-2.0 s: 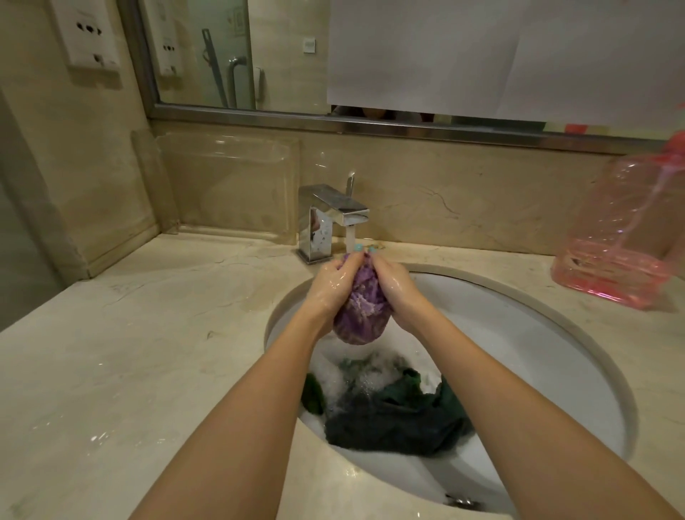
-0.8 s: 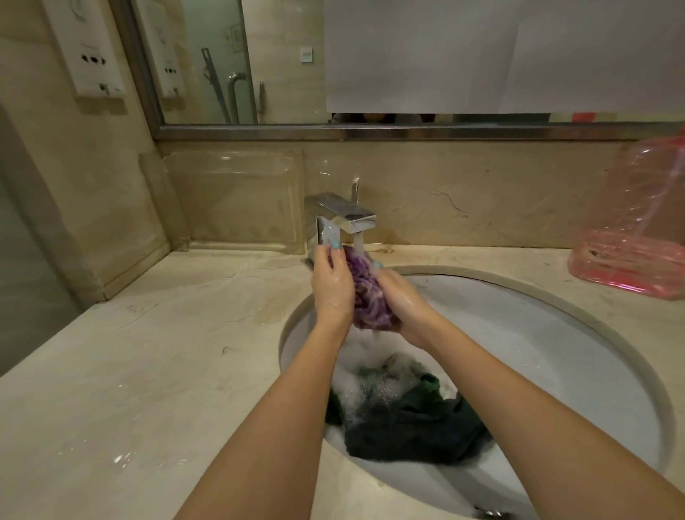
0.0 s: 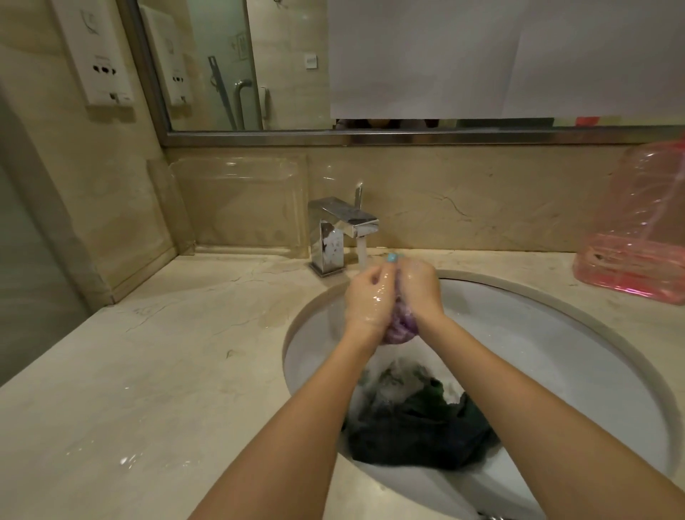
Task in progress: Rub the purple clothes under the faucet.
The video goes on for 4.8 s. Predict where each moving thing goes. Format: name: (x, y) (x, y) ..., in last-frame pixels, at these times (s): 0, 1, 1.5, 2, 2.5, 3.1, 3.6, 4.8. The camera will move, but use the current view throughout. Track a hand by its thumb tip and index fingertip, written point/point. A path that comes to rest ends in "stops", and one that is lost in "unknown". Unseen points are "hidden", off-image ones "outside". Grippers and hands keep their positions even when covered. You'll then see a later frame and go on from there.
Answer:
purple patterned cloth: (401, 316) (403, 301) (382, 324) (369, 327) (360, 334) (367, 325) (362, 328) (384, 305)
left hand: (387, 259)/(401, 286) (401, 271)/(392, 283) (361, 258)/(381, 277) (346, 260)/(367, 272) (335, 263)/(354, 276) (342, 259)/(360, 276) (338, 257)/(359, 271) (374, 276)/(379, 293)
right hand: (394, 260)/(387, 277) (434, 242)/(422, 254) (376, 256)/(362, 277) (356, 256)/(356, 279) (340, 262)/(337, 287) (358, 263)/(349, 283) (349, 260)/(339, 283) (402, 240)/(401, 254)

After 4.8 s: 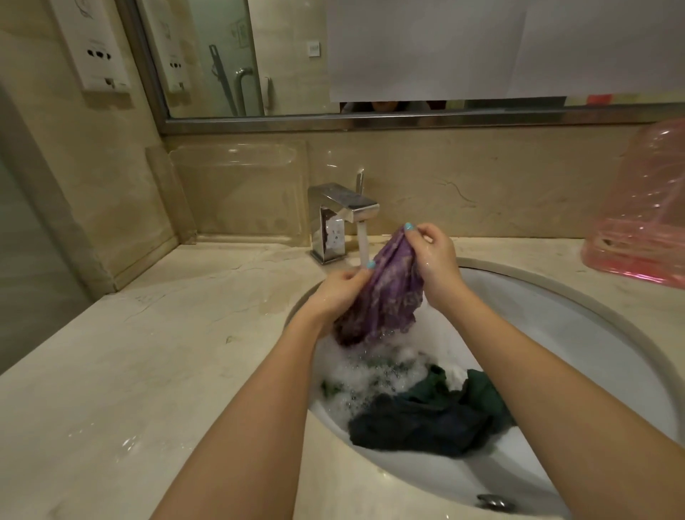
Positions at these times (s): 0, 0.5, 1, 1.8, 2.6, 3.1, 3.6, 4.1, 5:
purple patterned cloth: (385, 292) (385, 305) (389, 309) (400, 293) (402, 291) (376, 285) (392, 324) (378, 295) (398, 287)
left hand: (375, 261)/(380, 279) (370, 248)/(391, 262) (379, 241)/(392, 265) (393, 269)/(390, 292) (382, 276)/(377, 286) (343, 237)/(360, 241) (385, 242)/(402, 264) (323, 233)/(331, 257) (379, 268)/(385, 283)
right hand: (403, 225)/(402, 239) (388, 236)/(379, 259) (393, 242)/(385, 267) (457, 209)/(441, 234) (422, 228)/(438, 233) (389, 238)/(387, 238) (396, 251)/(391, 265) (419, 263)/(419, 260) (457, 218)/(451, 236)

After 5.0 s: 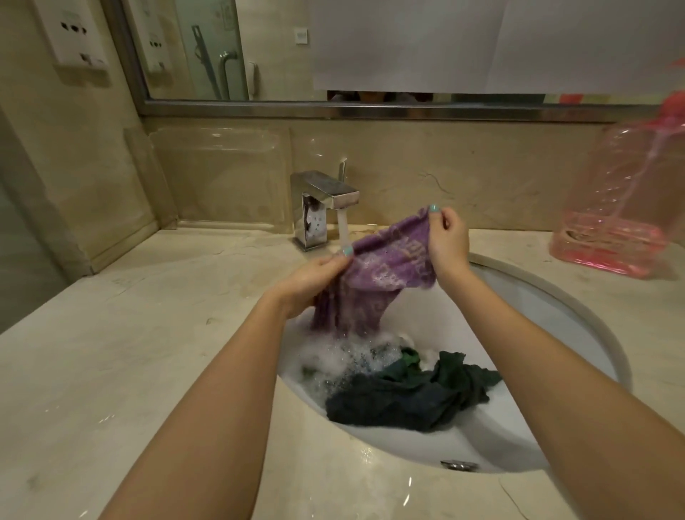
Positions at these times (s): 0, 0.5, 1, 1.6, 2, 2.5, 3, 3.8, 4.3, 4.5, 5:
purple patterned cloth: (377, 273) (350, 270) (364, 275) (352, 277) (367, 261) (351, 259) (347, 273) (369, 273) (356, 256) (363, 267) (353, 281)
left hand: (358, 254)/(365, 270) (308, 206)/(341, 216) (347, 234)/(359, 251) (340, 233)/(357, 252) (339, 247)/(350, 253) (352, 233)/(350, 232) (333, 230)/(334, 233) (355, 227)/(367, 247) (334, 238)/(342, 247) (355, 235)/(362, 250) (346, 245)/(359, 254)
right hand: (434, 208)/(428, 225) (362, 258)/(335, 289) (360, 234)/(354, 245) (358, 240)/(346, 258) (375, 231)/(370, 239) (373, 232)/(363, 224) (350, 231)/(342, 236) (379, 230)/(371, 251) (368, 232)/(364, 232) (366, 222)/(362, 237) (364, 235)/(353, 255)

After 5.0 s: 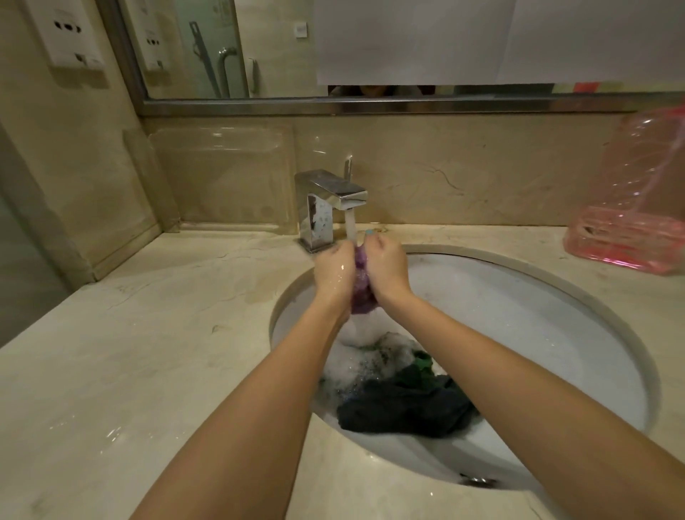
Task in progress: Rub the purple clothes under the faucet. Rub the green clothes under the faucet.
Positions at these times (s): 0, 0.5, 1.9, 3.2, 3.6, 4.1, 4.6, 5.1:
purple patterned cloth: (362, 284) (378, 263) (245, 288) (238, 290) stops
small green cloth: (375, 360) (375, 360) (375, 360) (414, 239) (460, 252) (384, 271) (362, 273) (386, 305)
dark teal cloth: (407, 405) (407, 405) (407, 405) (461, 332) (488, 344) (443, 393) stops
white cloth with flower motif: (439, 362) (439, 362) hidden (511, 288) (549, 304) (453, 329) stops
left hand: (353, 246)/(367, 255) (362, 235)/(374, 241) (248, 271)/(238, 261) (411, 236)/(405, 227) (449, 243)/(440, 262) (358, 252)/(357, 255) (339, 241)/(342, 247) (373, 251)/(385, 261)
right hand: (371, 235)/(361, 255) (389, 210)/(379, 229) (251, 291)/(249, 276) (435, 235)/(431, 237) (481, 242)/(491, 263) (393, 233)/(408, 251) (388, 252)/(392, 278) (380, 243)/(367, 254)

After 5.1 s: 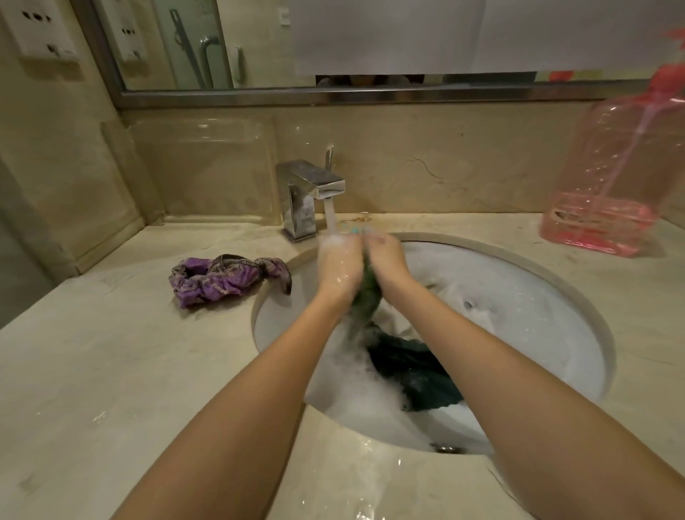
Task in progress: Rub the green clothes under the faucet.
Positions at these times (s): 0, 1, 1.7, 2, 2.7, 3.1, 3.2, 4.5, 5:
small green cloth: (366, 292) (356, 273) (341, 265) (340, 271) (350, 292) (342, 276) (334, 274) (362, 267) (347, 266)
left hand: (353, 239)/(365, 249) (361, 258)/(355, 261) (310, 224)/(323, 219) (334, 227)/(320, 229) (335, 221)/(348, 223) (329, 215)/(342, 217) (323, 221)/(335, 221) (354, 248)/(337, 252) (327, 223)/(318, 224)
right hand: (360, 232)/(348, 243) (371, 223)/(360, 220) (357, 251)/(348, 273) (350, 224)/(337, 231) (347, 218)/(332, 233) (345, 212)/(332, 227) (328, 219)/(318, 228) (367, 224)/(362, 229) (345, 227)/(341, 227)

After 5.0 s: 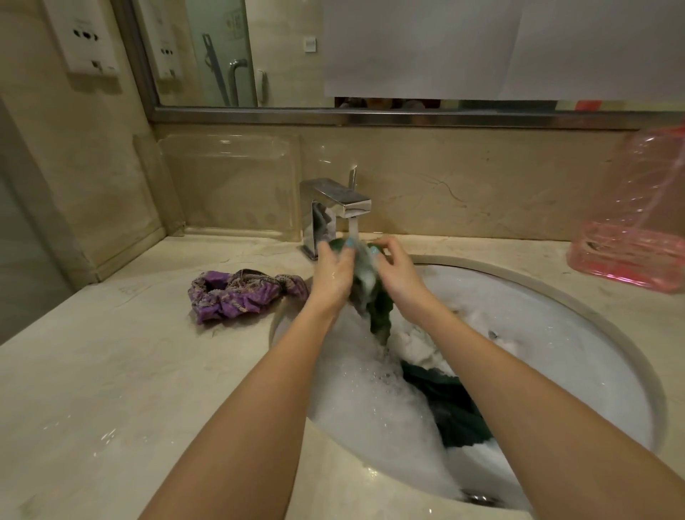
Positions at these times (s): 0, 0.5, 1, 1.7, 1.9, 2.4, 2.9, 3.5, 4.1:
small green cloth: (369, 287) (370, 308) (353, 304) (374, 277) (379, 280) (359, 309) (376, 294) (355, 290) (343, 281)
left hand: (350, 242)/(340, 242) (362, 243)/(377, 265) (345, 241)/(360, 254) (358, 260)/(340, 260) (364, 265)/(333, 246) (348, 248)/(359, 253) (373, 237)/(388, 249) (348, 244)/(352, 254) (318, 237)/(328, 245)
right hand: (368, 247)/(363, 247) (373, 246)/(366, 261) (352, 243)/(341, 262) (393, 236)/(386, 238) (396, 233)/(386, 242) (356, 237)/(345, 262) (368, 238)/(353, 257) (367, 253)/(359, 258) (348, 241)/(338, 255)

